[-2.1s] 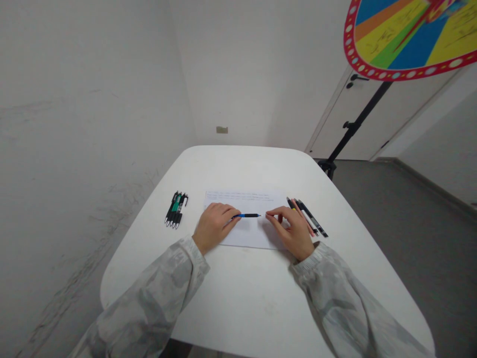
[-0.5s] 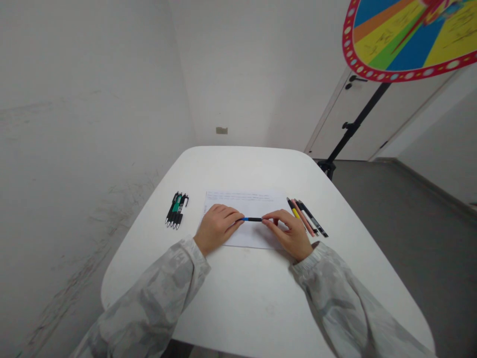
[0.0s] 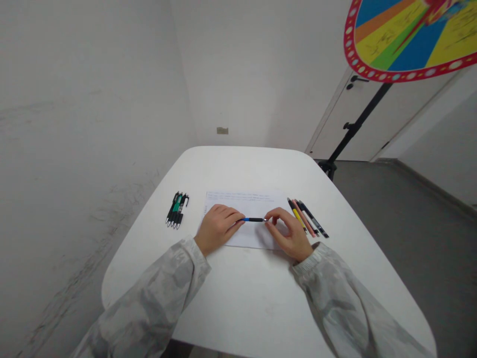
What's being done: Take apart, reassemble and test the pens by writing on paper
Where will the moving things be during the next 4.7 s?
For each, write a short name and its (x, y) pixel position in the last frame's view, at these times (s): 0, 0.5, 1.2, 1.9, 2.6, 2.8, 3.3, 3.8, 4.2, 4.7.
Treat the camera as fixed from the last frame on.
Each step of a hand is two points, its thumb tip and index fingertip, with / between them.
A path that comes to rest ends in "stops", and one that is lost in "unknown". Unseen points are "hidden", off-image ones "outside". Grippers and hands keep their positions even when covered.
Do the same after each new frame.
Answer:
blue pen with black grip: (247, 220) (247, 219) (248, 222) (249, 222) (248, 222) (246, 219) (246, 216) (263, 195) (278, 189) (285, 196)
left hand: (244, 222)/(245, 219) (244, 222)/(245, 219) (245, 223)/(246, 220) (246, 224)/(247, 221) (245, 223)/(246, 221) (245, 222)/(242, 217) (242, 216)/(237, 212) (229, 204)/(228, 203) stops
right hand: (267, 221)/(266, 221) (266, 221)/(264, 224) (266, 221)/(267, 230) (265, 222)/(269, 233) (265, 221)/(271, 233) (268, 219)/(271, 232) (261, 222)/(256, 217) (263, 203)/(261, 194) (286, 179)/(278, 189) (298, 181)/(290, 202)

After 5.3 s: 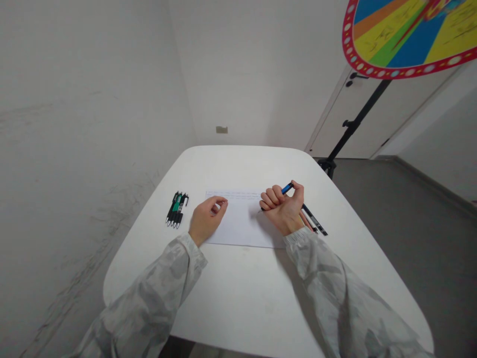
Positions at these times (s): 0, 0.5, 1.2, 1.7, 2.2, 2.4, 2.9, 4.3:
blue pen with black grip: (280, 194) (280, 194) (280, 194) (281, 194) (280, 193) (280, 195) (252, 190) (231, 193)
left hand: (226, 204)/(227, 203) (226, 205)/(226, 205) (238, 222)/(239, 221) (233, 224)/(234, 217) (221, 231)/(222, 211) (218, 228)/(218, 211) (219, 233)/(215, 210) (218, 220)/(215, 210)
right hand: (290, 179)/(286, 199) (291, 178)/(287, 199) (290, 178)/(287, 199) (291, 179)/(288, 199) (289, 178)/(287, 199) (289, 178)/(285, 198) (247, 174)/(244, 188) (221, 193)/(224, 197)

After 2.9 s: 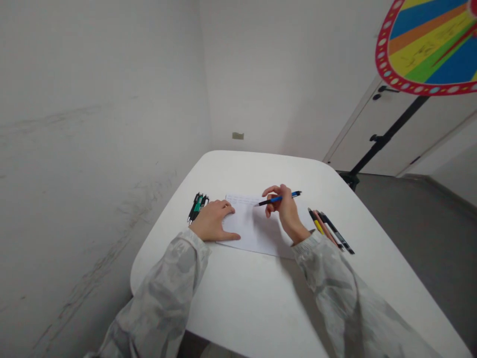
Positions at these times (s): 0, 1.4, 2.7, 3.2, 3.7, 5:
blue pen with black grip: (278, 199) (252, 199) stops
left hand: (239, 238)/(236, 215) (239, 225)/(236, 215) stops
right hand: (275, 182)/(270, 196) (243, 199)/(246, 203) stops

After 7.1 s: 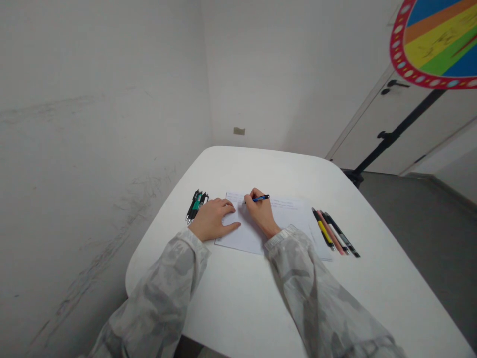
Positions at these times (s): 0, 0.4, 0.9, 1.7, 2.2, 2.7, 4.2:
blue pen with black grip: (258, 199) (264, 199) (301, 222) (345, 219) (352, 227) (345, 227) (350, 232)
white pen with black grip and clip: (205, 201) (205, 201) (205, 201) (205, 201) (205, 201) (206, 201) (267, 224)
left hand: (240, 224)/(237, 215) (240, 224)/(237, 216) (240, 224)/(238, 214) (240, 224)/(237, 214) (240, 225)/(237, 214) (209, 202)/(203, 203) (269, 228)/(263, 221)
right hand: (247, 198)/(251, 203) (252, 193)/(254, 195) (297, 234)/(298, 212) (341, 230)/(342, 209) (346, 228)/(344, 216) (340, 227)/(335, 220) (287, 230)/(282, 229)

